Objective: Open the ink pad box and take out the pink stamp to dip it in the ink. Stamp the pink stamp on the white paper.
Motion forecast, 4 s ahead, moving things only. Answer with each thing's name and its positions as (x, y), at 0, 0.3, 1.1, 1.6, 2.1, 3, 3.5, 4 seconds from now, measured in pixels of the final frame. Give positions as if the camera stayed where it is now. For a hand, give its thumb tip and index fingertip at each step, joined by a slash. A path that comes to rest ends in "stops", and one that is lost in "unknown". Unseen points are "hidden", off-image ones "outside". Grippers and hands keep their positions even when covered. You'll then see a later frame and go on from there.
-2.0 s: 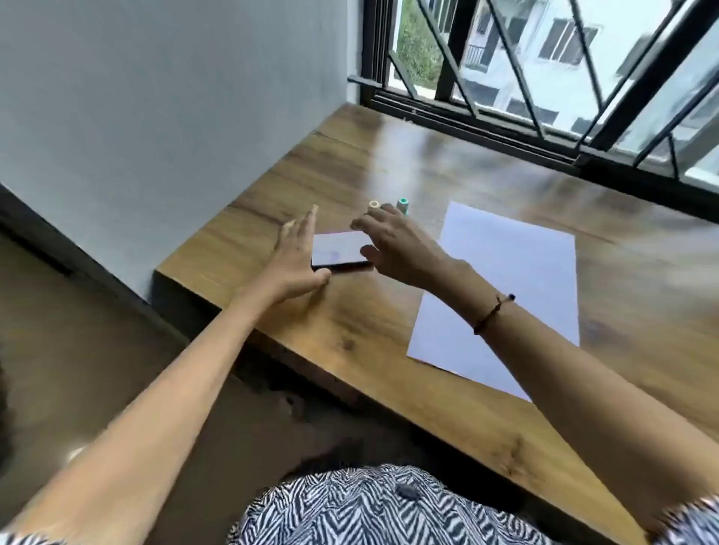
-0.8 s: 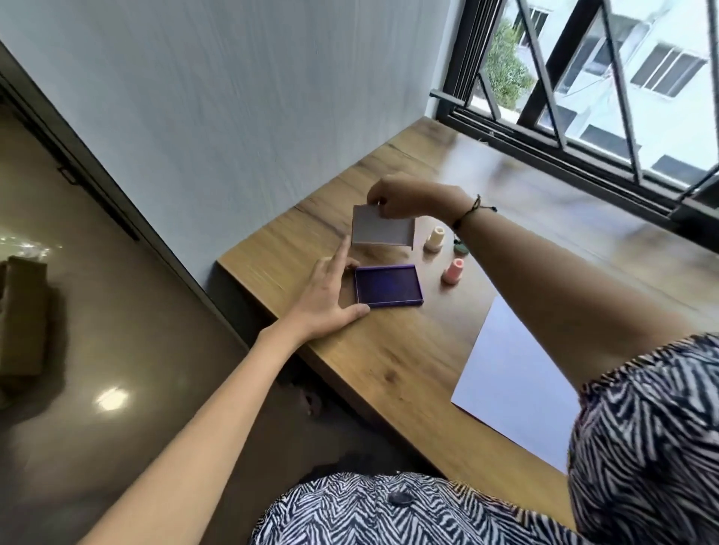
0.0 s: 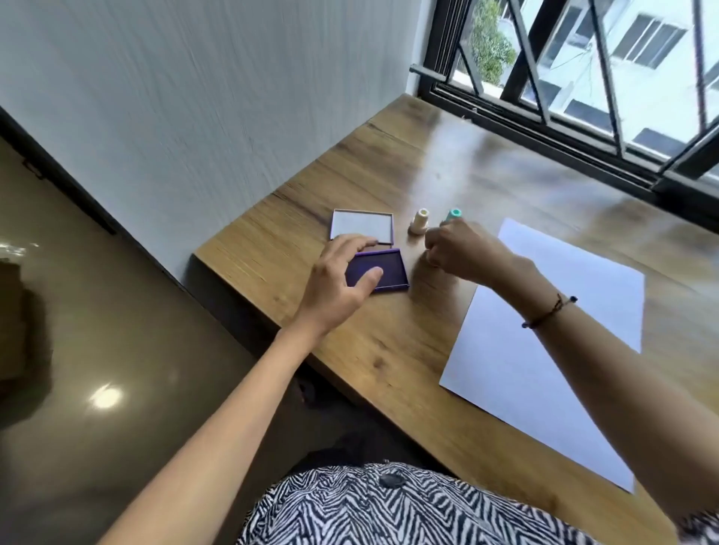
pink stamp: (431, 257) (400, 257) (364, 260) (370, 266) (370, 267) (429, 261) (468, 256) (497, 343)
pink stamp cap: (404, 258) (391, 256) (318, 264) (321, 261) (326, 263) (331, 263) (379, 246) (495, 256)
white paper sheet: (550, 337) (550, 337) (550, 337) (550, 337) (550, 337) (550, 337) (550, 337) (589, 368)
left hand: (377, 267)/(374, 239) (393, 264)/(386, 245) (326, 266)/(326, 257) (325, 262)/(325, 253) (328, 264)/(328, 255) (335, 266)/(334, 255) (384, 248)/(386, 243) (496, 260)/(500, 258)
right hand: (434, 251)/(434, 247) (402, 252)/(399, 256) (362, 248)/(365, 249) (376, 255)/(378, 258) (372, 258)/(375, 261) (373, 264)/(364, 256) (464, 248)/(466, 254) (495, 339)/(489, 339)

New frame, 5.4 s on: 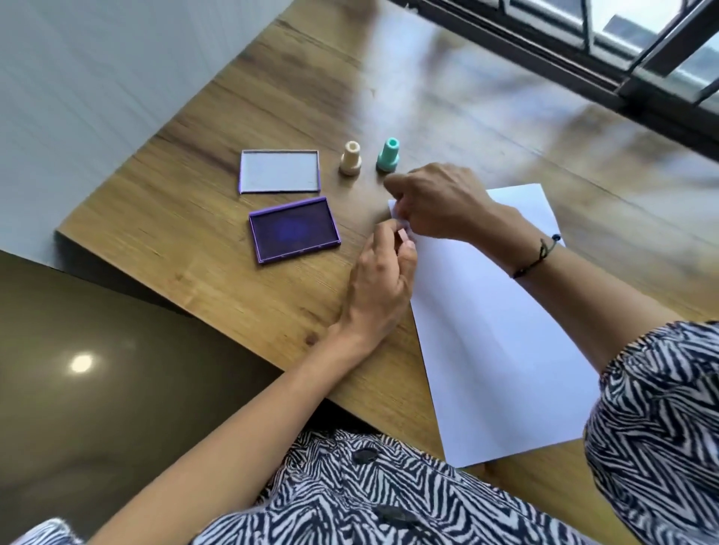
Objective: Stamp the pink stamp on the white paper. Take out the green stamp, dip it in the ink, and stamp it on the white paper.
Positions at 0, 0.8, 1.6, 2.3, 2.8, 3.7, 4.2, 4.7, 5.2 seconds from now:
pink stamp: (401, 210) (477, 175) (433, 211) (426, 172) (427, 170) stops
green stamp: (388, 155) (388, 155) (388, 155) (388, 155) (384, 149) (306, 211) (295, 221) stops
pink stamp cap: (402, 235) (400, 235) (417, 214) (421, 178) stops
green stamp cap: (386, 166) (386, 166) (386, 166) (386, 166) (377, 156) (239, 237) (247, 230) stops
left hand: (406, 236)/(402, 225) (404, 236)/(401, 226) (423, 215)/(427, 203) (387, 223)/(385, 194) (365, 201)/(368, 175) (244, 245)/(234, 229) (249, 232)/(236, 217) (252, 232)/(240, 216) (254, 234)/(244, 218)
right hand: (407, 199)/(408, 198) (478, 168)/(480, 171) (426, 206)/(428, 209) (423, 162)/(438, 142) (385, 142)/(384, 131) (311, 206)/(292, 198) (300, 211)/(292, 206) (302, 211)/(292, 210) (298, 211)/(281, 208)

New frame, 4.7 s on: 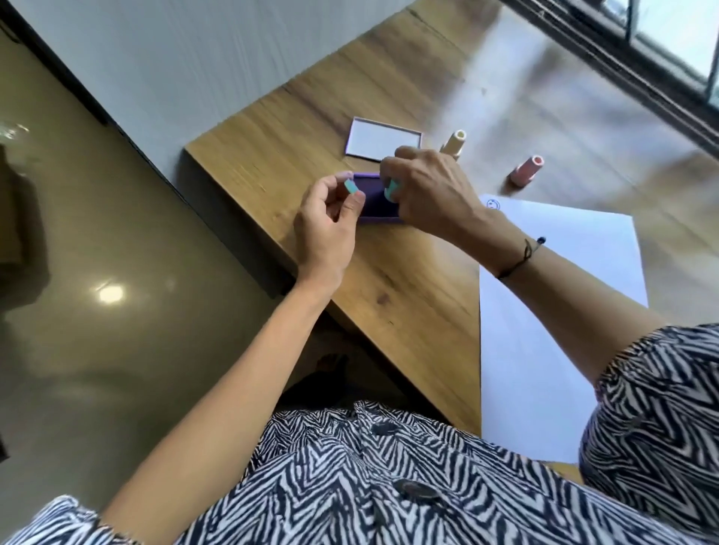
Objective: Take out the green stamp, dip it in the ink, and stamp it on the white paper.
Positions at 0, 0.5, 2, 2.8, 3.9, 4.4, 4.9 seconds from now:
green stamp: (392, 190) (387, 189) (526, 200) (519, 205) (607, 206) (529, 227) (504, 205)
green stamp cap: (351, 187) (350, 187) (505, 238) (504, 237) (502, 234) (512, 226) (493, 204)
left hand: (356, 188)/(350, 171) (357, 191)/(352, 175) (504, 246)/(504, 223) (502, 245)/(504, 220) (501, 241)/(502, 222) (506, 230)/(511, 216) (491, 195)/(489, 190)
right hand: (403, 182)/(392, 179) (399, 181)/(383, 175) (547, 190)/(529, 185) (532, 197)/(516, 189) (602, 204)/(611, 195) (531, 229)/(547, 222) (504, 204)/(514, 201)

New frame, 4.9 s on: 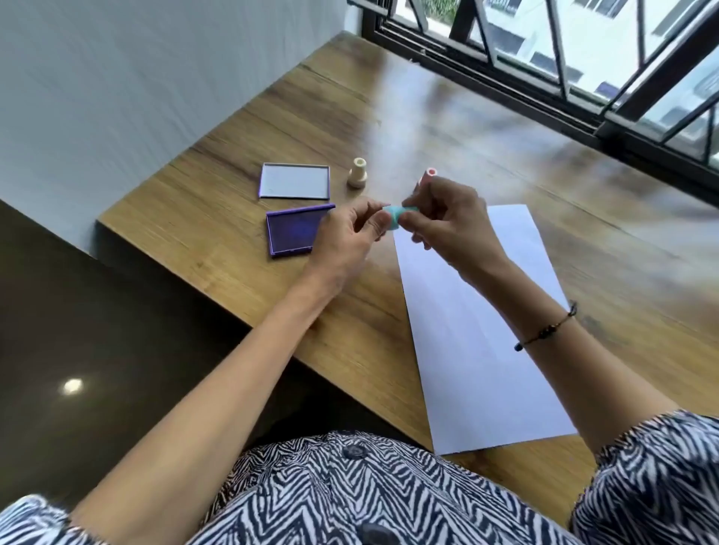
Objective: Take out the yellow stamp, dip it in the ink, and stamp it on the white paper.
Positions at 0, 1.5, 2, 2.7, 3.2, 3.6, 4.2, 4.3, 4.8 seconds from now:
green stamp: (400, 216) (399, 181) stops
pale yellow stamp: (357, 173) (300, 205) (300, 180) (301, 223) (300, 225) (347, 191) (452, 207) (449, 208) (440, 215)
green stamp cap: (390, 217) hidden hidden (396, 192) stops
pale yellow stamp cap: (356, 182) (290, 207) (264, 224) (258, 213) (262, 216) (270, 214) (437, 235) stops
left hand: (388, 209)/(389, 205) (291, 204)/(297, 204) (262, 216)/(264, 219) (263, 215)/(260, 207) (264, 218)/(264, 211) (274, 214)/(274, 206) (438, 239)/(437, 223) stops
right hand: (401, 214)/(406, 211) (309, 197)/(299, 196) (300, 170)/(293, 166) (299, 210)/(301, 210) (300, 213)/(299, 210) (356, 183)/(345, 182) (459, 195)/(453, 193) (456, 196)/(450, 194) (449, 200)/(441, 198)

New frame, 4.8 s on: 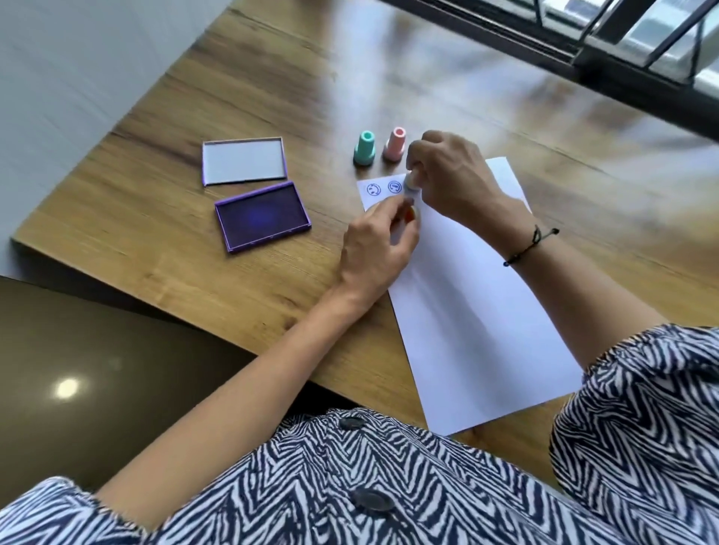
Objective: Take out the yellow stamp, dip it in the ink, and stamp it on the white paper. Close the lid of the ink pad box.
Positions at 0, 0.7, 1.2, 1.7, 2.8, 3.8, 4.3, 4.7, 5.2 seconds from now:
white ink pad lid: (244, 161) (244, 161) (244, 161) (244, 161) (244, 161) (244, 161) (245, 161) (240, 158) (227, 187)
pale yellow stamp: (413, 181) (415, 182) (428, 164) (467, 153) (414, 188) (328, 173) stops
pale yellow stamp cap: (411, 212) (409, 214) (410, 215) (412, 215) (399, 190) (355, 182) (334, 179) stops
left hand: (413, 215)/(408, 199) (412, 217)/(408, 198) (416, 216)/(411, 199) (417, 213)/(411, 197) (397, 189)/(407, 178) (239, 172)/(245, 153) (177, 151)/(174, 149) (194, 166)/(189, 160) (192, 180)/(198, 175)
right hand: (422, 164)/(414, 162) (424, 167)/(413, 172) (426, 160)/(428, 152) (457, 154)/(466, 146) (415, 177)/(417, 173) (342, 149)/(337, 147) (280, 124)/(282, 135) (274, 124)/(273, 124) (189, 172)/(263, 173)

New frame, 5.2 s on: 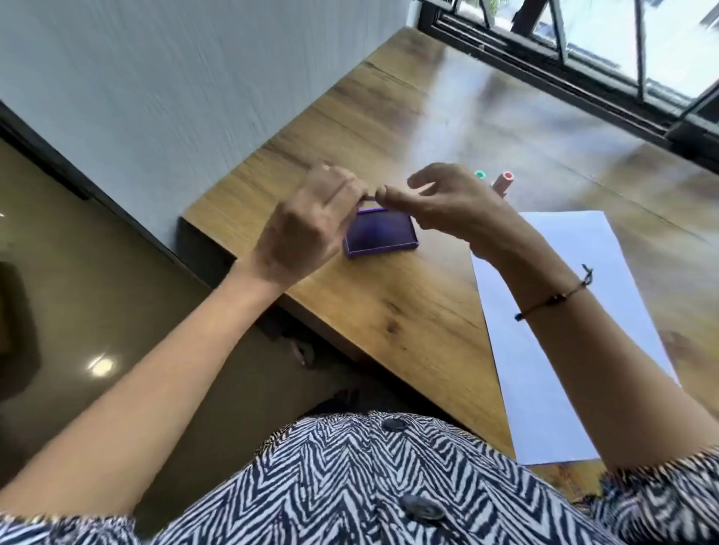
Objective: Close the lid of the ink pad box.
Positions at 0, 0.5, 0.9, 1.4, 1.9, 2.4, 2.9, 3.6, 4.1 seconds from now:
white ink pad lid: (370, 199) (386, 219) (387, 231) (387, 240) (385, 243) (389, 243) (386, 240) (385, 229) (385, 231)
purple ink pad: (381, 230) (381, 230) (369, 239) (381, 226) (389, 223) (391, 225) (390, 223) (393, 215) (375, 225)
left hand: (356, 189)/(359, 185) (350, 221)/(360, 211) (339, 218)/(358, 196) (348, 238)/(417, 201) (347, 237)/(422, 198) (351, 238)/(422, 198) (351, 233)/(424, 197) (369, 216)/(410, 204) (398, 218)/(405, 206)
right hand: (367, 182)/(397, 193) (371, 233)/(415, 202) (379, 252)/(420, 221) (373, 263)/(421, 228) (368, 267)/(423, 237) (371, 270)/(425, 245) (370, 264)/(430, 225) (365, 255)/(416, 231) (369, 253)/(416, 237)

